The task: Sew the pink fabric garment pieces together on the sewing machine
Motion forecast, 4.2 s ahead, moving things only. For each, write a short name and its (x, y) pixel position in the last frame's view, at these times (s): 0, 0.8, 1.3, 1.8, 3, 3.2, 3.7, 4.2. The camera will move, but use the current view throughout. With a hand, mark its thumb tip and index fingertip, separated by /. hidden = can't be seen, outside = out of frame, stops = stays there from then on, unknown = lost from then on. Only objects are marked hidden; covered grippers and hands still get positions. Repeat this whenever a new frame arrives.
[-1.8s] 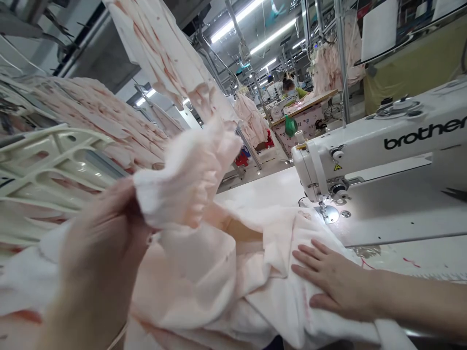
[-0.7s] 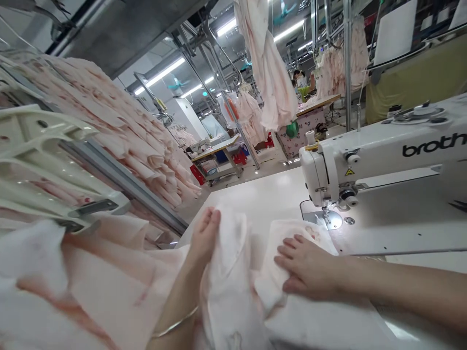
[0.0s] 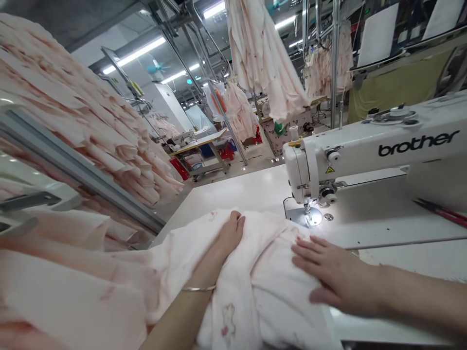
pale pink printed fabric garment: (233, 282) (236, 283) (233, 276) (239, 265) (234, 255) (237, 242) (249, 214) (248, 216)
left hand: (245, 218)/(244, 216) (267, 224)/(270, 224) (287, 244)/(289, 246) (289, 245)/(290, 256) (303, 281)/(303, 251) (301, 255)/(305, 236) (299, 227)/(307, 217) (298, 228)/(306, 219)
right hand: (308, 306)/(290, 265) (312, 250)/(292, 241) (336, 276)/(315, 275) (354, 275)/(330, 285) (346, 286)/(311, 267) (343, 271)/(310, 249) (318, 231)/(307, 230) (314, 228)/(306, 228)

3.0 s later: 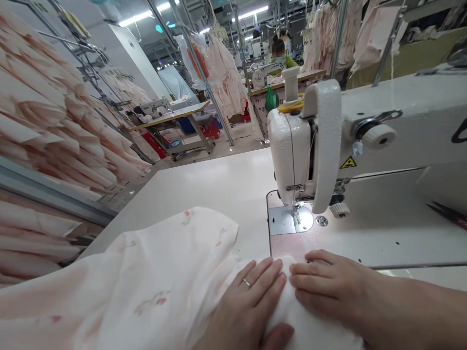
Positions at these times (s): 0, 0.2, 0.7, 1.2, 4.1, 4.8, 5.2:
pale pink printed fabric garment: (182, 292) (192, 268) (215, 221) (214, 223) (211, 247) (216, 225) (213, 224)
left hand: (286, 330)/(289, 280) (286, 287)/(293, 256) (286, 241)/(298, 227) (285, 242)/(295, 229) (296, 279)/(304, 276) (295, 246)/(301, 240) (280, 235)/(297, 224)
right hand: (349, 345)/(299, 307) (344, 313)/(298, 276) (311, 248)/(295, 244) (306, 241)/(295, 240) unknown

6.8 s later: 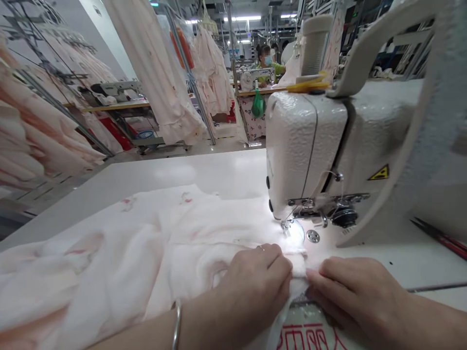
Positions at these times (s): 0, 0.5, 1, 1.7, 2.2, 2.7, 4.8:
pale pink printed fabric garment: (164, 262) (166, 263) (164, 263) (168, 265) (166, 265) (167, 257) (168, 241)
left hand: (286, 275)/(282, 288) (295, 300)/(287, 305) (292, 295)/(286, 306) (285, 319)/(301, 300) (272, 302)/(292, 294) (279, 298)/(302, 287) (265, 229)/(281, 231)
right hand: (323, 288)/(309, 287) (322, 297)/(316, 310) (331, 314)/(311, 311) (309, 281)/(317, 300) (311, 279)/(314, 293) (319, 291)/(297, 290) unknown

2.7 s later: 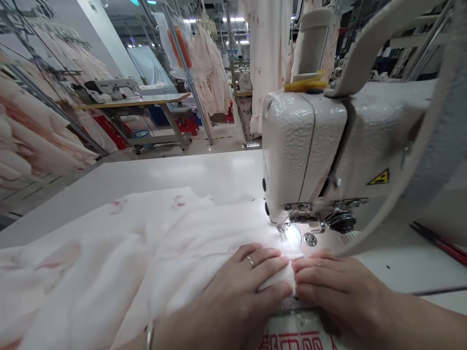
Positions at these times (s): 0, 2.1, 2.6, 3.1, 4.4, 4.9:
pale pink printed fabric garment: (157, 264) (159, 247) (150, 251) (119, 285) outside outside
left hand: (275, 307)/(299, 295) (262, 233)/(278, 236) (262, 240)/(280, 241) (266, 245)/(283, 242) unknown

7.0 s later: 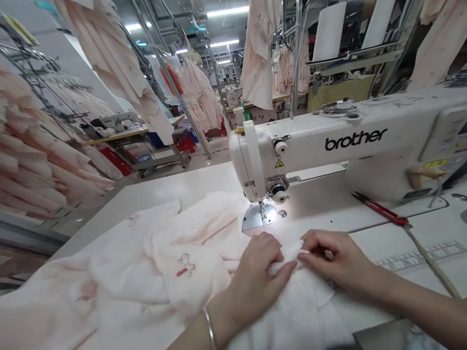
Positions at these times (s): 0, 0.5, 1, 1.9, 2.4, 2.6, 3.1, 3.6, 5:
pale pink printed fabric garment: (182, 277) (182, 274) (181, 275) (185, 260) (186, 245) (187, 235) (184, 229) (181, 230) (178, 226)
left hand: (289, 262)/(277, 270) (289, 258)/(291, 264) (291, 263)/(286, 267) (269, 234)/(269, 240) (261, 226)/(265, 228) (258, 219)/(262, 222) (262, 220)/(262, 225) (257, 237)/(264, 221) (253, 230)/(261, 216)
right hand: (301, 255)/(307, 262) (305, 262)/(313, 268) (297, 260)/(293, 255) (280, 229)/(279, 232) (276, 219)/(279, 221) (275, 217)/(279, 222) (273, 217)/(273, 227) (291, 231)/(281, 233) (279, 229)/(274, 225)

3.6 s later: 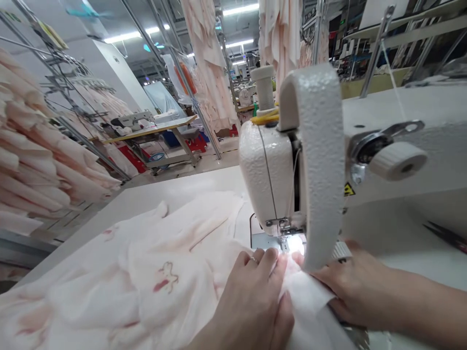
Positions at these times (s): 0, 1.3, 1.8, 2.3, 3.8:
pale pink printed fabric garment: (164, 277) (162, 267) (150, 269) (164, 264) (168, 262)
left hand: (281, 296)/(292, 265) (274, 279)/(285, 253) unknown
right hand: (338, 289)/(319, 287) (314, 279)/(304, 267) (302, 332)/(293, 324) unknown

